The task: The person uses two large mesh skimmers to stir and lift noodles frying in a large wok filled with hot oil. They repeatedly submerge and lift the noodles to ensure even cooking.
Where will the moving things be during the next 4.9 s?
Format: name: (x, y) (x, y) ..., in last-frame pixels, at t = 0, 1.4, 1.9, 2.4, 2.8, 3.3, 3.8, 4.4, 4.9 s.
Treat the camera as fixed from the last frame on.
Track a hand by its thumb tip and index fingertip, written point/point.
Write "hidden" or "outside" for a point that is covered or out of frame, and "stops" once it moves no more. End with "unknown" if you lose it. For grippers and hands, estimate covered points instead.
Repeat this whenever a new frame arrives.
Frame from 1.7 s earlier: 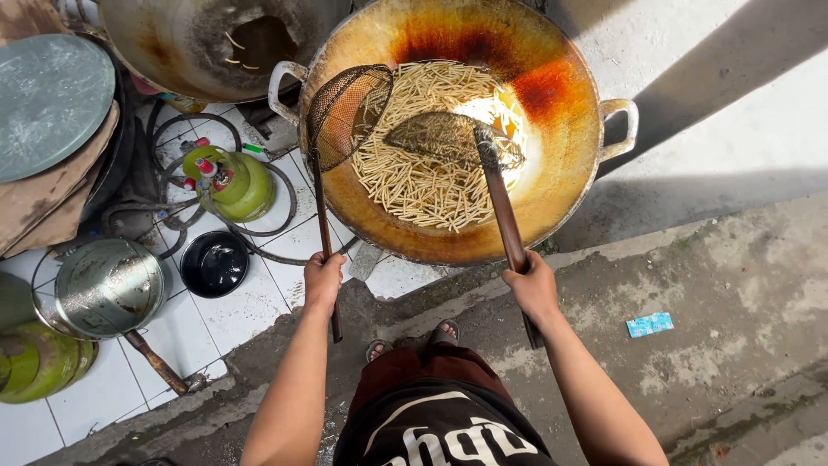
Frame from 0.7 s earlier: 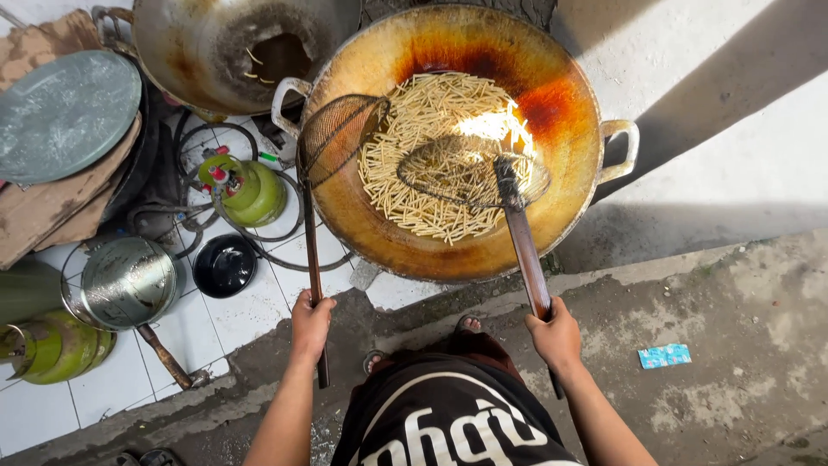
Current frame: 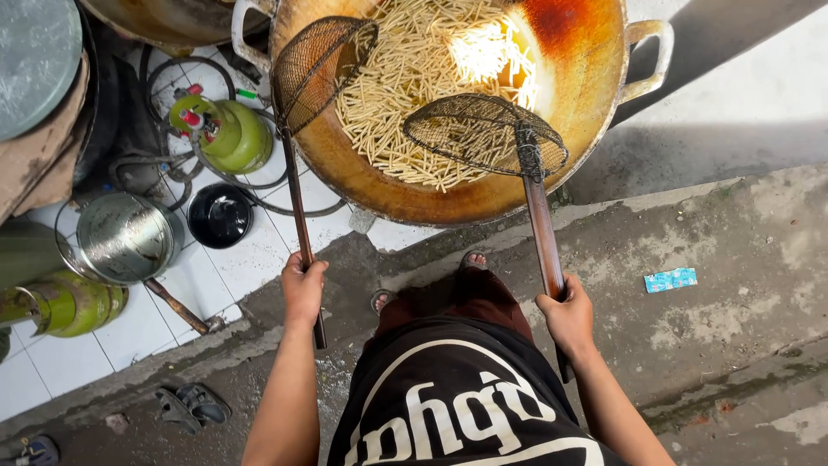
large wire skimmer with broad wooden handle: (530, 166) (537, 175) (544, 173) (550, 167) stops
right hand: (541, 302)/(547, 281) (543, 310)/(547, 299) (539, 304)/(543, 290) stops

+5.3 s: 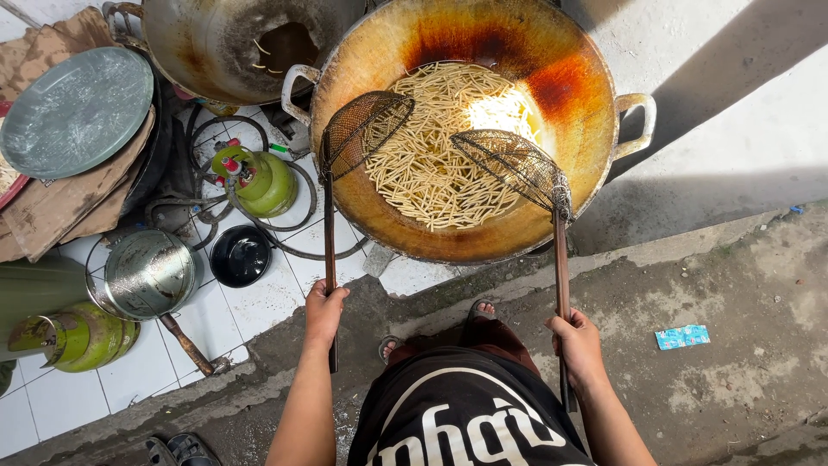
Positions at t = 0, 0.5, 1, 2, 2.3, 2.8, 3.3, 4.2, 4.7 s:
large wire skimmer with broad wooden handle: (560, 207) (560, 206) (559, 206) (559, 207) (561, 207) (579, 163) (591, 42) (494, 148) (483, 143)
batch of pale noodles: (452, 144) (452, 144) (452, 144) (452, 144) (452, 144) (452, 144) (452, 144) (435, 145) (423, 153)
left hand: (345, 291)/(339, 288) (345, 291)/(338, 288) (345, 291)/(338, 288) (344, 292)/(337, 289) (345, 291)/(338, 287) (355, 288)/(350, 287) (364, 285)/(357, 285) (360, 285)/(353, 287) (352, 286)/(346, 289)
right hand: (548, 322)/(559, 323) (548, 323)/(557, 321) (547, 322)/(555, 320) (547, 322)/(555, 319) (547, 322)/(555, 320) (560, 266)/(563, 259) (568, 127)/(575, 128) (488, 206)/(500, 203) (479, 239)/(482, 236)

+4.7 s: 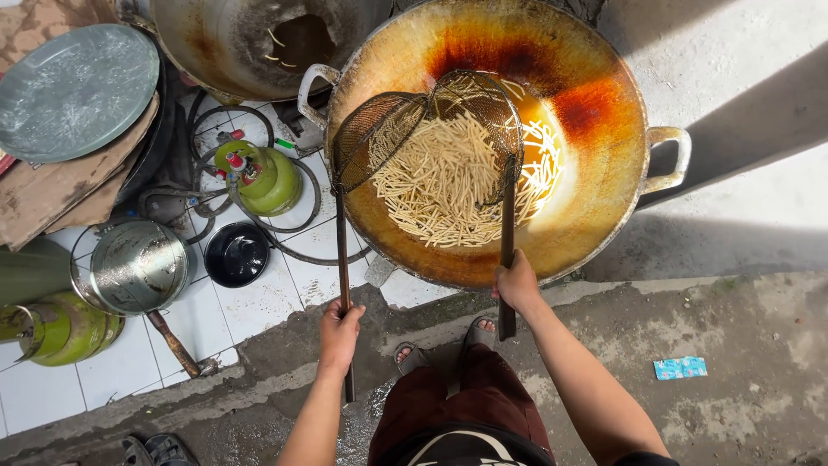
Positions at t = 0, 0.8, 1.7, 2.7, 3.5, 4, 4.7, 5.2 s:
dark mesh skimmer with thin wooden handle: (339, 192) (345, 186) (353, 158) (399, 150) (404, 85) (363, 104) (423, 143) (416, 103)
large wire skimmer with broad wooden handle: (512, 168) (514, 210) (643, 118) (527, 160) (586, 127) (640, 102) (538, 177) (582, 153)
batch of pale noodles: (446, 171) (450, 174) (467, 165) (461, 154) (467, 166) (467, 153) (470, 162) (473, 176)
left hand: (362, 308)/(356, 310) (375, 289)/(371, 290) (390, 252)/(387, 253) (443, 231)/(441, 240) (407, 230)/(391, 215) (389, 214)/(371, 208) (451, 230)/(429, 215) (438, 229)/(411, 199)
right hand: (500, 268)/(502, 264) (529, 340)/(531, 328) (613, 216)/(624, 207) (510, 257)/(521, 250) (588, 263)/(595, 244) (621, 204)/(631, 193) (529, 247)/(532, 244) (594, 277)/(600, 259)

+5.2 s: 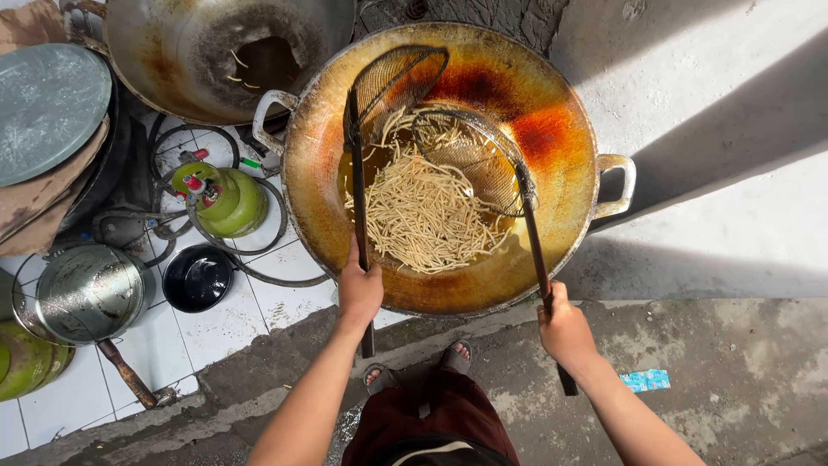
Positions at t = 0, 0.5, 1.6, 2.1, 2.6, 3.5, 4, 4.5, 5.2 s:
dark mesh skimmer with thin wooden handle: (356, 142) (347, 132) (333, 169) (267, 167) (299, 164) (298, 199) (303, 202) (299, 206) (291, 214)
large wire skimmer with broad wooden handle: (525, 188) (554, 162) (515, 111) (456, 152) (450, 206) (512, 268) (483, 238) (474, 200) (457, 192)
batch of pale noodles: (424, 207) (424, 194) (424, 194) (421, 199) (432, 235) (425, 207) (431, 192) (428, 180) (427, 217)
left hand: (380, 267)/(355, 235) (351, 271)/(331, 239) (337, 302)/(315, 272) (315, 292)/(290, 267) (323, 263)/(303, 244) (315, 295)/(300, 272) (322, 307)/(305, 284) (323, 309)/(314, 293) (314, 313)/(307, 297)
right hand: (539, 310)/(545, 292) (563, 285)/(571, 258) (507, 190)/(516, 175) (483, 236)/(481, 214) (528, 313)/(515, 281) (600, 419)/(581, 363) (529, 357)/(524, 318) (495, 316)/(500, 278) (477, 305)/(481, 268)

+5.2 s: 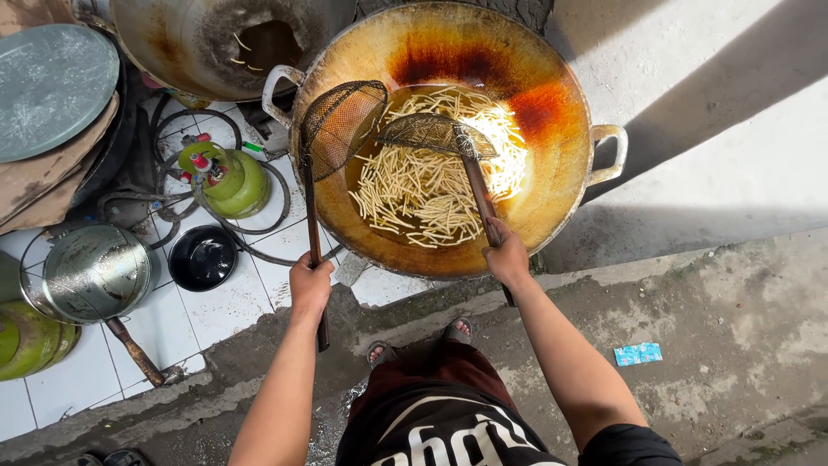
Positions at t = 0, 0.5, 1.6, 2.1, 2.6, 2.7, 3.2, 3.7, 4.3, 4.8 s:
dark mesh skimmer with thin wooden handle: (307, 172) (307, 169) (314, 135) (332, 81) (323, 135) (317, 148) (284, 188) (291, 191) stops
large wire skimmer with broad wooden handle: (466, 146) (483, 199) (512, 120) (553, 104) (556, 169) (567, 182) (581, 219) (582, 223) (576, 223) (575, 223)
batch of pale noodles: (437, 171) (432, 148) (430, 156) stops
left hand: (329, 267)/(321, 254) (325, 266)/(319, 253) (333, 254)/(315, 234) (334, 233)/(328, 243) (322, 273)/(322, 278) (319, 280)/(320, 288) (297, 306)/(300, 313) stops
right hand: (485, 252)/(488, 219) (506, 313)/(506, 275) (529, 255)/(532, 216) (536, 262)/(559, 231) (541, 316)/(554, 284) (549, 328)/(559, 302) (555, 343)/(559, 318) (561, 346)/(561, 325) (556, 343)/(557, 331) (552, 343)/(557, 327)

